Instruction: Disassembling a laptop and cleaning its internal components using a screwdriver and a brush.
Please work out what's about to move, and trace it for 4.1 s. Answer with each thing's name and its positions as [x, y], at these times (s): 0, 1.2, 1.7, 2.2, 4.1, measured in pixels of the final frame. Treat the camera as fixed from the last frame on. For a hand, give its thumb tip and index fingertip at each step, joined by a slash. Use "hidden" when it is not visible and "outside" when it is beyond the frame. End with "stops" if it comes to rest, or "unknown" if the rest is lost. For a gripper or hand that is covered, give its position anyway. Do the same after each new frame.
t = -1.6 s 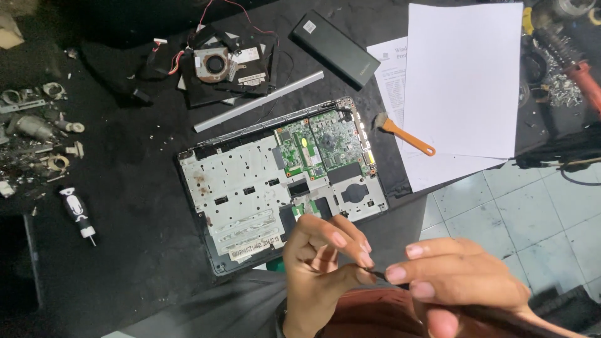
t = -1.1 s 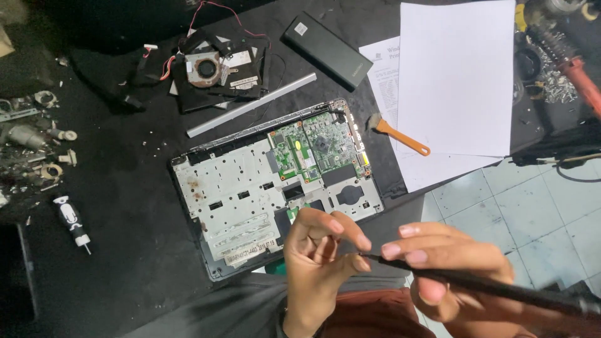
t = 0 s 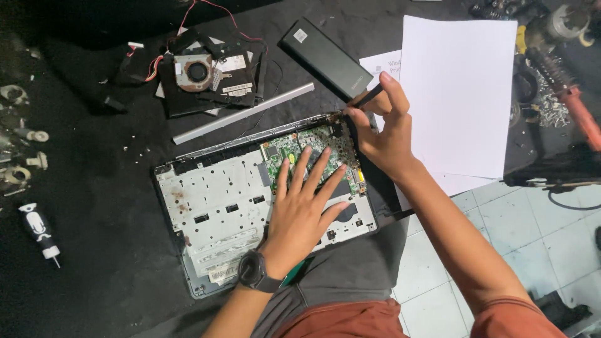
thin black screwdriver: [365, 98] [366, 102] [362, 101] [361, 107] [438, 137]
left hand: [349, 204]/[348, 165] [346, 206]/[344, 171] [346, 207]/[346, 170] [347, 206]/[345, 169] outside
right hand: [353, 105]/[386, 77] [351, 115]/[388, 75] [349, 117]/[376, 84] [349, 118]/[379, 91] [433, 134]/[463, 107]

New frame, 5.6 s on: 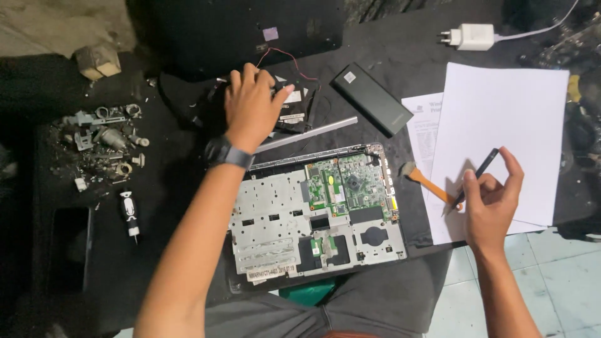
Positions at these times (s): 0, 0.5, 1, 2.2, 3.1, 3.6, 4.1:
thin black screwdriver: [477, 175] [476, 179] [475, 179] [458, 174] hidden hidden hidden
black wired laptop speaker assembly: [289, 122] [289, 119] [289, 106] [315, 125] [337, 193] [318, 235] [309, 259]
left hand: [290, 89]/[270, 84] [284, 76]/[259, 76] [292, 108]/[284, 107] [301, 131]/[300, 122] [315, 208]/[314, 195] [242, 272]/[242, 253] [222, 282]/[245, 271]
right hand: [471, 174]/[501, 150] [472, 176]/[501, 152] [469, 177]/[499, 152] [451, 182]/[482, 156] [399, 215]/[368, 196] [366, 223]/[359, 218] [308, 283]/[293, 267]

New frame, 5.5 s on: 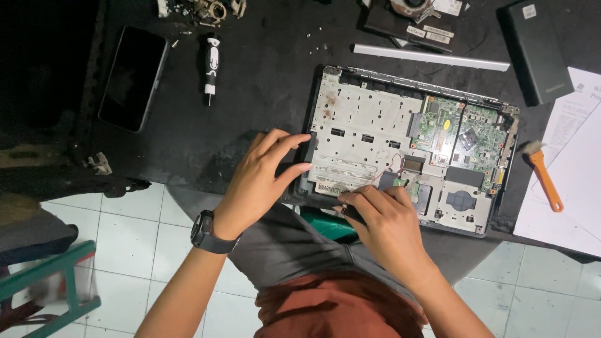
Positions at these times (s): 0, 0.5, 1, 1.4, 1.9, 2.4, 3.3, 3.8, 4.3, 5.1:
black wired laptop speaker assembly: [336, 188] [337, 190] [458, 243] [478, 268] [495, 276] [500, 268] [517, 262] [504, 259] [496, 263] [496, 265]
left hand: [307, 166]/[309, 140] [308, 166]/[314, 142] [416, 223]/[409, 224] [482, 250]/[501, 224] [511, 262]/[507, 254] [503, 242]/[489, 251] [519, 252]/[514, 243] [509, 236]/[504, 239] [504, 237]/[498, 239] [505, 271]/[500, 233]
right hand: [345, 212]/[345, 202] [348, 209]/[352, 203] [485, 221]/[445, 212] [484, 244]/[445, 268] [504, 258]/[487, 282] [505, 262]/[494, 243] [500, 258]/[515, 236] [494, 263]/[518, 243] [500, 261]/[502, 245] [503, 253]/[501, 249]

